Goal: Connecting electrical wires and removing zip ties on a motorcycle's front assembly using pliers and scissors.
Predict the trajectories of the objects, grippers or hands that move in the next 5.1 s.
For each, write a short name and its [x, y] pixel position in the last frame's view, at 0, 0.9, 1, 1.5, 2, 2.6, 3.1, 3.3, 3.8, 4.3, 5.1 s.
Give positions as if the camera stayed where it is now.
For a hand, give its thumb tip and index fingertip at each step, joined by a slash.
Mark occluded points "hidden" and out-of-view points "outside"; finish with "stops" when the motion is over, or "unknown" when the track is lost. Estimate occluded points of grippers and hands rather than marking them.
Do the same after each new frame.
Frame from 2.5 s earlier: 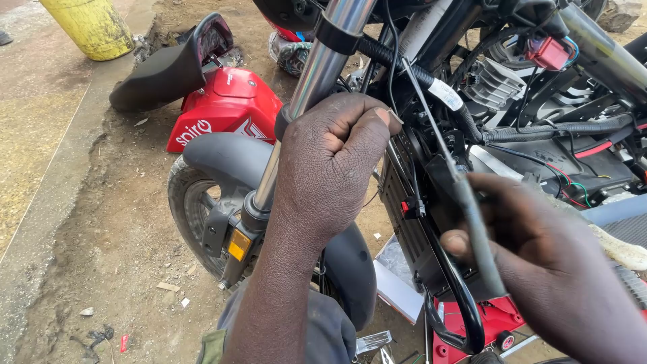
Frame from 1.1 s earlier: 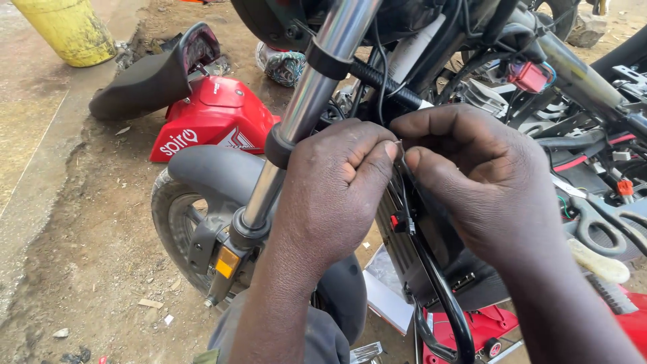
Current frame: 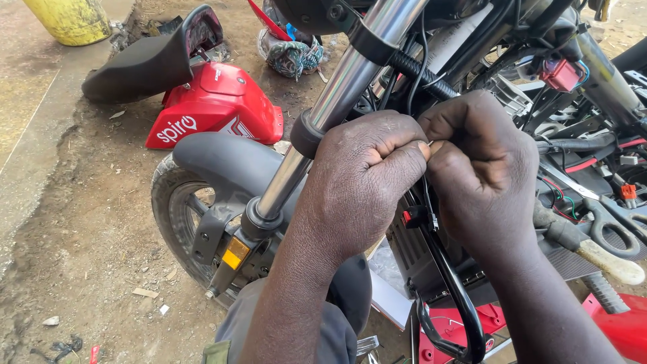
thin wires with stripped ends: [430, 145] [427, 145] [423, 147] [429, 161] [439, 168] [442, 160] [439, 168] [437, 169] [434, 175] [446, 164] [437, 170]
left hand: [419, 146]/[395, 171] [405, 150]/[392, 176] [403, 149]/[375, 170] [409, 165]/[419, 175] [427, 165]/[442, 168] [419, 160]/[414, 178] [427, 166]/[433, 183] [419, 170]/[421, 186] [416, 171]/[415, 184] [427, 169]/[434, 172] [426, 170]/[445, 168]
right hand: [434, 149]/[434, 146] [443, 161]/[453, 102] [432, 147]/[431, 111] [439, 159]/[441, 171] [457, 159]/[455, 182] [450, 163]/[449, 131] [442, 172]/[434, 167] [445, 168]/[440, 188] [446, 166]/[454, 202] [452, 174]/[454, 121] [458, 156]/[458, 194]

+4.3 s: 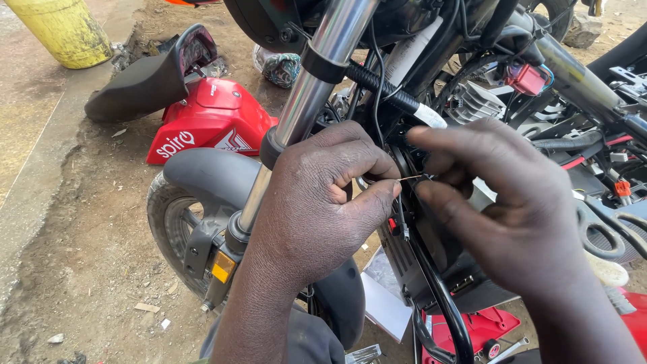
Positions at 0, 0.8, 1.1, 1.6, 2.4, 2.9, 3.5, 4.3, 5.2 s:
thin wires with stripped ends: [406, 179] [403, 183] [389, 158] [388, 163] [396, 165] [396, 176] [392, 186] [396, 178] [396, 186]
left hand: [389, 184]/[395, 187] [389, 184]/[407, 182] [369, 169]/[371, 162] [372, 166]/[383, 116] [368, 175]/[383, 173] [392, 178]/[399, 168] [369, 189]/[369, 193] [377, 179]/[382, 184] [379, 184]/[377, 189]
right hand: [418, 186]/[414, 135] [423, 169]/[427, 206] [471, 139]/[447, 152] [393, 175]/[398, 174] [406, 169]/[405, 177] [400, 176]/[400, 179] [404, 182]/[403, 191] [420, 181]/[394, 143] [406, 174]/[410, 206]

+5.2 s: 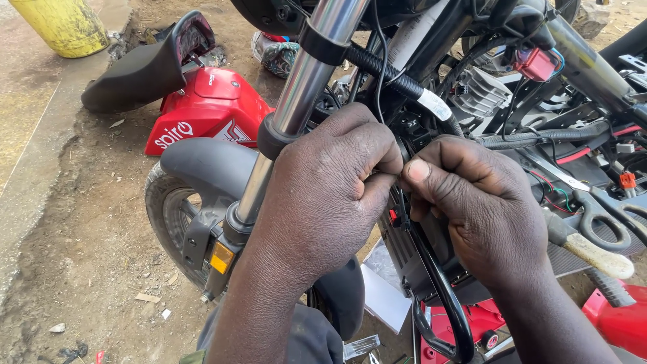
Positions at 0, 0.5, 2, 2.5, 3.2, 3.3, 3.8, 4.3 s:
grey-handled scissors: [583, 192] [583, 192] [560, 150] [442, 175] [488, 161] [494, 157] [486, 163] [474, 164]
thin wires with stripped ends: [400, 176] [409, 176] [396, 131] [392, 139] [391, 116] [399, 121] [421, 177] [427, 171]
left hand: [382, 173]/[380, 178] [402, 178]/[387, 190] [389, 132]/[391, 135] [387, 133]/[385, 141] [380, 120]/[384, 125] [385, 122]/[387, 131] [414, 158]/[407, 93] [420, 173]/[415, 95]
right hand: [410, 164]/[414, 196] [414, 151]/[419, 202] [535, 236]/[571, 135] [445, 243]/[457, 167] [464, 222]/[482, 156] [455, 227]/[478, 157] [450, 223]/[478, 156] [445, 224]/[466, 160]

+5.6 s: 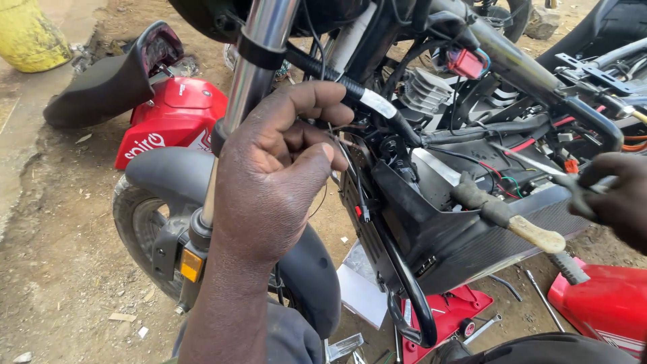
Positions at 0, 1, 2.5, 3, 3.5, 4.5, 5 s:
grey-handled scissors: [566, 180] [508, 174] [508, 174] [508, 174] [508, 174] [508, 174] [517, 179]
thin wires with stripped ends: [344, 154] [317, 159] hidden hidden hidden hidden hidden
black cable with white tip: hidden [323, 77] [330, 93] [400, 85] [385, 86] stops
left hand: [326, 147]/[339, 89] [252, 145]/[265, 102] [315, 100]/[321, 89] [394, 107]/[395, 80] [385, 109]/[389, 100] [385, 110]/[377, 100] [388, 107]/[380, 94]
right hand: [561, 201]/[577, 192] [338, 73]/[351, 88] [336, 115]/[333, 99] [419, 99]/[415, 92] [393, 87]/[393, 91] [382, 100]/[386, 102] [535, 200]/[544, 185]

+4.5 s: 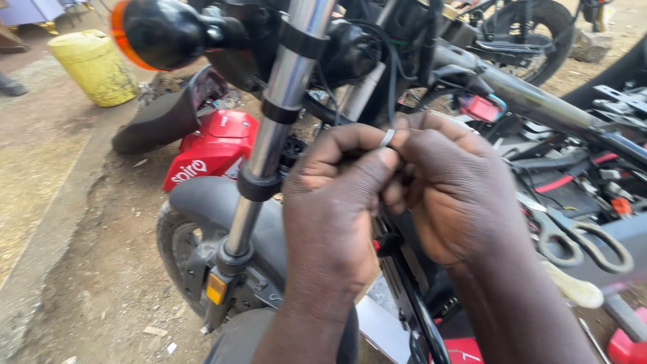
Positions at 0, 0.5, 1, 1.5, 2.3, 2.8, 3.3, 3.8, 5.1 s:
grey-handled scissors: [541, 212] [545, 217] [632, 230] [588, 215] [499, 185] [483, 176] [463, 190] [469, 186] [451, 207]
left hand: [393, 154]/[385, 145] [395, 152]/[388, 139] [381, 168]/[384, 149] [390, 157]/[384, 143] [397, 152]/[391, 145] [392, 153]/[390, 149] [387, 150]/[385, 141] [382, 150]/[384, 141] [379, 143]/[381, 136]
right hand: [391, 144]/[396, 146] [569, 241]/[580, 224] [527, 227]/[550, 216] unknown

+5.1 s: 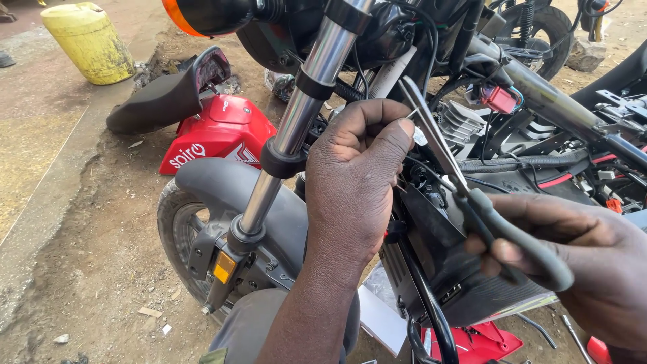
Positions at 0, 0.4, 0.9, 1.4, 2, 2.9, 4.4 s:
grey-handled scissors: [463, 192] [473, 175] [466, 180] [473, 171] [470, 174] [498, 158] [478, 167]
left hand: [407, 121]/[409, 115] [416, 126]/[412, 123] [431, 125]/[408, 116] [409, 122]/[407, 116] [420, 123]/[409, 122] [391, 115]/[402, 114] [411, 125]/[414, 124]
right hand: [501, 251]/[473, 202] [487, 231]/[495, 172] [484, 246]/[476, 186] [488, 231]/[497, 170] [493, 232]/[494, 174] [520, 228]/[537, 156] [486, 233]/[502, 165]

